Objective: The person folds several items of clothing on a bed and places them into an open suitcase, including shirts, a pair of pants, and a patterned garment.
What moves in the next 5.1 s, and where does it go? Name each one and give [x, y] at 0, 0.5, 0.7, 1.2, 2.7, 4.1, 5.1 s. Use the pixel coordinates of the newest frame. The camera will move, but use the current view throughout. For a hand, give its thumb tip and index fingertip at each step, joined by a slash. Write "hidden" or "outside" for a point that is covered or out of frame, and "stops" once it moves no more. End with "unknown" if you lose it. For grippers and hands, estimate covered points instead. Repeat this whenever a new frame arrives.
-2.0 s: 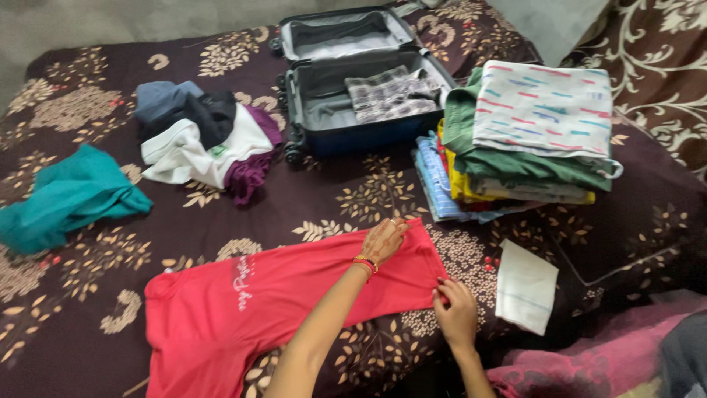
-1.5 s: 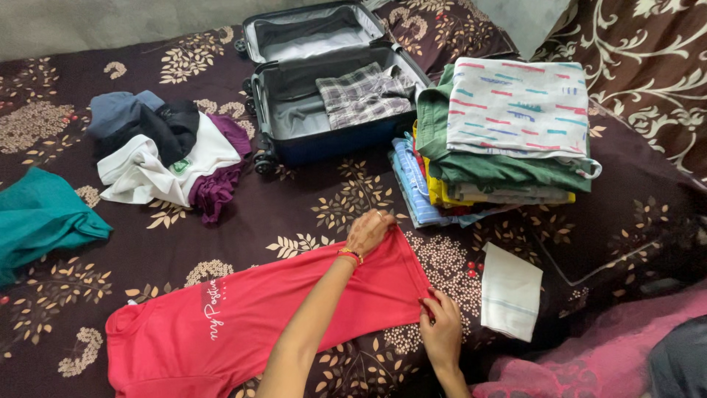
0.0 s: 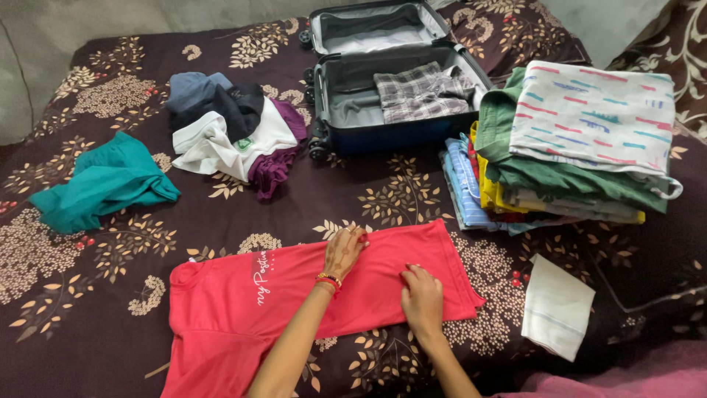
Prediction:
red T-shirt with white lettering: [315, 290] [314, 291] [319, 288] [320, 290] [309, 281] [330, 278] [301, 285]
left hand: [364, 240]/[363, 234] [346, 239]/[346, 231] [353, 271]/[349, 254] [328, 276]/[305, 252] [154, 379]/[163, 368] [304, 279]/[281, 255] [357, 233]/[370, 238]
right hand: [408, 287]/[407, 273] [402, 286]/[396, 272] [373, 278]/[362, 261] [417, 246]/[439, 225] [231, 383]/[212, 370] [446, 272]/[464, 261] [393, 269]/[394, 252]

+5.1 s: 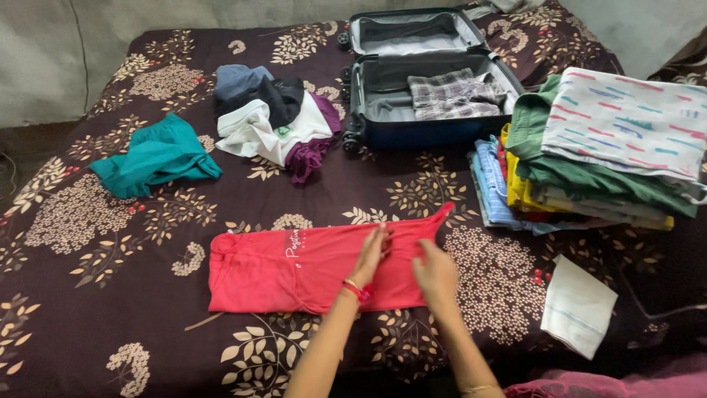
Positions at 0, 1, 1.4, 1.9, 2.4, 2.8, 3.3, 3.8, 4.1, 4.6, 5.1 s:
red T-shirt with white lettering: [326, 269] [301, 268] [304, 270] [298, 266] [263, 259] [262, 264] [258, 261] [258, 261] [258, 260] [243, 270] [292, 201]
left hand: [383, 223]/[394, 230] [326, 228]/[312, 209] [397, 240]/[376, 224] [373, 211]/[370, 210] [230, 220]/[229, 223] [221, 237]/[218, 237] [253, 247]/[238, 225] [253, 252]/[236, 229] [234, 257]/[203, 262] [218, 273]/[209, 258] [265, 208]/[249, 198]
right hand: [418, 258]/[420, 242] [313, 289]/[316, 276] [392, 278]/[410, 269] [365, 277]/[374, 265] [215, 291]/[213, 275] [213, 307]/[213, 297] [245, 284]/[262, 255] [254, 275]/[268, 256] [291, 255]/[308, 246] [276, 252]/[286, 237] [321, 181]/[325, 164]

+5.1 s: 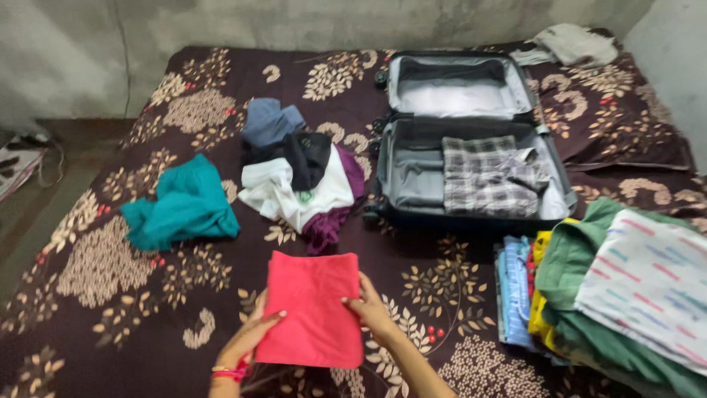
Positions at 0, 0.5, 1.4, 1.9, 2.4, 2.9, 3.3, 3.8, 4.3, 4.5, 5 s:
red T-shirt with white lettering: [312, 308] [405, 202] [425, 160] stops
white garment with colored dashes: [652, 282] [652, 282] [652, 282] [652, 282] [652, 282] [674, 293] [679, 294] [674, 273] [546, 180] [509, 156] [491, 159]
left hand: [284, 313]/[271, 287] [375, 195]/[369, 179] [410, 162]/[402, 137] [421, 180]/[413, 166] [565, 235]/[558, 215] [615, 254]/[601, 263] [643, 271]/[613, 261] [607, 259]/[605, 257] [501, 190]/[507, 190] [470, 160]/[465, 155] [461, 154]/[455, 152]
right hand: [344, 299]/[350, 270] [437, 196]/[447, 177] [440, 162]/[449, 148] [430, 175]/[439, 160] [588, 217]/[595, 208] outside outside outside [583, 156]/[576, 138] [547, 141]/[544, 127] [520, 153]/[519, 149]

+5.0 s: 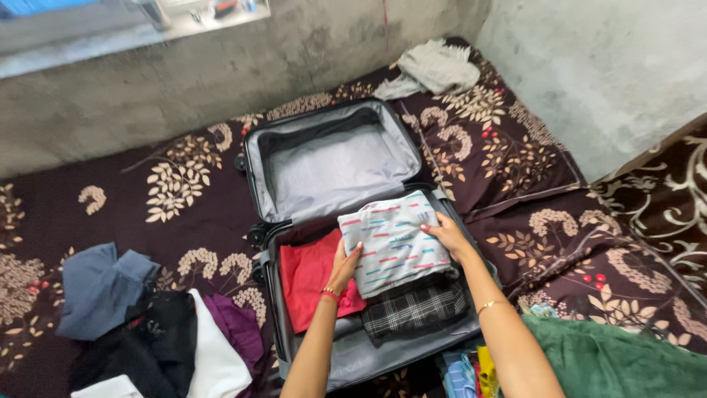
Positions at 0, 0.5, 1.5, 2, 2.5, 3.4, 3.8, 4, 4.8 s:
green collared shirt: [613, 359] [613, 359] [568, 390] [566, 385] [589, 397] [411, 294] [347, 281] [350, 292] [351, 299]
left hand: [360, 245]/[355, 236] [379, 253]/[368, 232] [521, 390]/[485, 348] outside/[497, 394] outside [338, 337]/[344, 323] [297, 316]/[295, 298] [304, 323]/[288, 302] [330, 307]/[309, 285]
right hand: [423, 228]/[421, 219] [413, 231]/[415, 213] outside outside outside [475, 289]/[469, 247] [392, 265]/[389, 243] [381, 284]/[387, 256] [388, 285]/[400, 260]

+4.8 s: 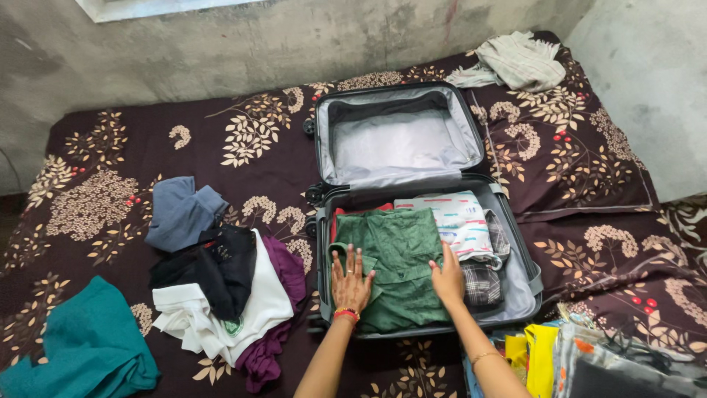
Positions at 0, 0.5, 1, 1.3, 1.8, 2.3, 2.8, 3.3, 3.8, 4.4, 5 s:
folded black garment: [630, 381] [630, 381] [630, 381] outside outside outside [433, 318] [372, 275] stops
left hand: [373, 271]/[357, 247] [370, 272]/[354, 251] [496, 368]/[479, 332] outside/[548, 370] outside/[556, 382] outside [385, 335]/[388, 309] [333, 281]/[325, 275] [345, 304]/[339, 275] [359, 310]/[356, 281] [449, 339]/[448, 310]
right hand: [429, 263]/[445, 242] [408, 270]/[416, 242] [551, 360]/[574, 336] outside outside/[633, 353] outside [451, 303]/[434, 270] [365, 247]/[363, 236] [355, 249]/[351, 227] [353, 281]/[349, 251] [458, 331]/[461, 304]

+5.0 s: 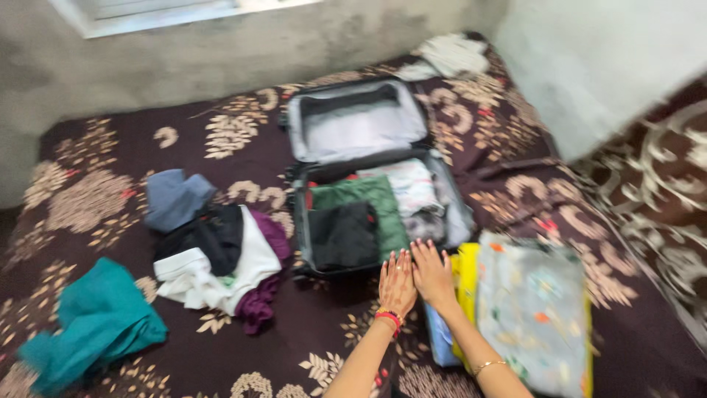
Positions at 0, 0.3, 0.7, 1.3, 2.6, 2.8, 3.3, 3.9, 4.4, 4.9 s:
grey floral embroidered garment: [530, 313] [530, 313] [528, 314] [519, 308] [406, 216] [406, 216] [408, 214] [409, 208] stops
yellow embroidered garment: [466, 282] [466, 282] [466, 282] [466, 282] [466, 282] [466, 282] [466, 282] [529, 300] [556, 327] [563, 339]
left hand: [409, 276]/[406, 253] [497, 308]/[490, 277] [504, 318]/[468, 284] [476, 297]/[465, 286] [390, 226]/[375, 210] [392, 226]/[377, 209] [403, 225]/[393, 202] [462, 284]/[449, 261] [482, 315]/[473, 307] [478, 302]/[480, 294]
right hand: [414, 266]/[414, 245] [523, 299]/[538, 280] [553, 319]/[582, 315] [536, 309]/[556, 281] [430, 210]/[440, 191] [434, 208]/[438, 192] [418, 213]/[427, 195] [522, 272]/[543, 258] [575, 328]/[584, 330] [581, 319]/[574, 300]

